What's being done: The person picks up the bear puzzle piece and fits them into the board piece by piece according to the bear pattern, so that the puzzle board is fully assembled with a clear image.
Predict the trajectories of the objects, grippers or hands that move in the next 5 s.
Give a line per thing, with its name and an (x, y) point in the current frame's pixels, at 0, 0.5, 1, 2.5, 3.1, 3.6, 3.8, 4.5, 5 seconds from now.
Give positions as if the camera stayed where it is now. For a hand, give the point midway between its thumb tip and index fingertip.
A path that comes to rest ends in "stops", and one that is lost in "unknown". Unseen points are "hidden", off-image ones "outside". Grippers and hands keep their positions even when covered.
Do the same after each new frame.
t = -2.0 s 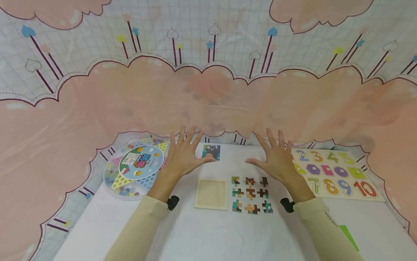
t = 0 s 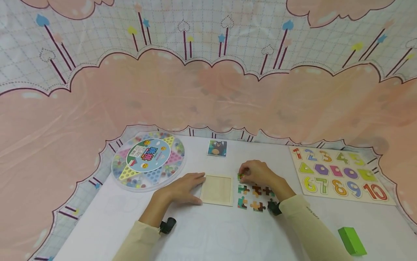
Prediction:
green corner puzzle piece: (241, 176) (241, 177) (231, 175) (209, 180) stops
right hand: (235, 178) (235, 179) (228, 176) (206, 182) (206, 181) (207, 181) (207, 181) (212, 174) (238, 167)

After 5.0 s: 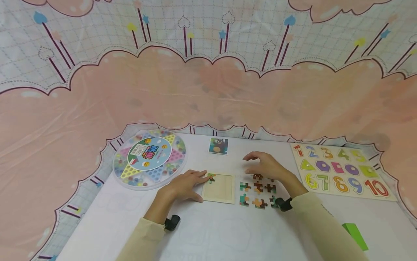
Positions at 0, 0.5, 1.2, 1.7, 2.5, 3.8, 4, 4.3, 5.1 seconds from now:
bear face puzzle piece: (257, 177) (257, 177) (257, 175) (257, 175) (246, 169) (219, 177) stops
right hand: (239, 165) (250, 172) (252, 176) (253, 177) (241, 170) (216, 178) stops

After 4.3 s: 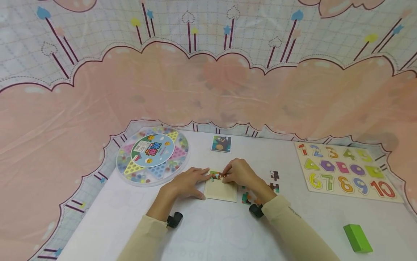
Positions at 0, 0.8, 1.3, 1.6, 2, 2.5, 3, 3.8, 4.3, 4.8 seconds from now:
dark corner puzzle piece: (274, 175) (274, 175) (274, 175) (274, 175) (274, 175) (274, 175) (275, 174) (274, 174) (274, 174) (273, 164)
right hand: (218, 178) (218, 177) (219, 176) (224, 169) (245, 158) (267, 161) (267, 172) (268, 176) (267, 175) (266, 166)

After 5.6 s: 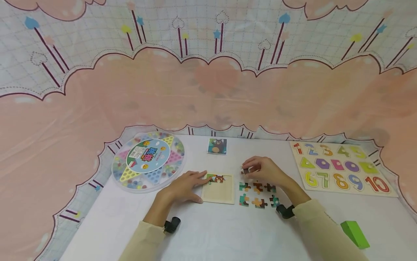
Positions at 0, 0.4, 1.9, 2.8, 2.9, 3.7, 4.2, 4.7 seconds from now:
dark corner puzzle piece: (245, 171) (234, 173) (228, 178) stops
right hand: (239, 173) (228, 174) (220, 182) (221, 182) (221, 181) (230, 178) (239, 184) (239, 187)

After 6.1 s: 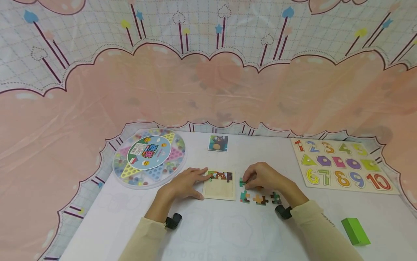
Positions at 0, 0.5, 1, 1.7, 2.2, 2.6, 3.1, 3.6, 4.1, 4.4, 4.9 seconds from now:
teal and orange edge puzzle piece: (244, 182) (235, 179) (218, 182) (210, 182) stops
right hand: (240, 185) (232, 181) (215, 183) (208, 183) (207, 184) (208, 185) (208, 185) (216, 175) (242, 170) (250, 176) (252, 184)

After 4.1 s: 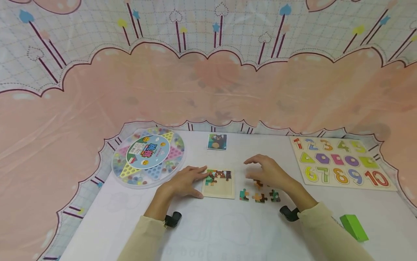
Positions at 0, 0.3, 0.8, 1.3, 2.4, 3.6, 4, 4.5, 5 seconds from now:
brown bear belly puzzle piece: (259, 183) (259, 183) (258, 181) (258, 180) (257, 176) (225, 179) (218, 180) stops
right hand: (241, 169) (249, 174) (251, 182) (249, 183) (250, 175) (219, 180) (212, 180) stops

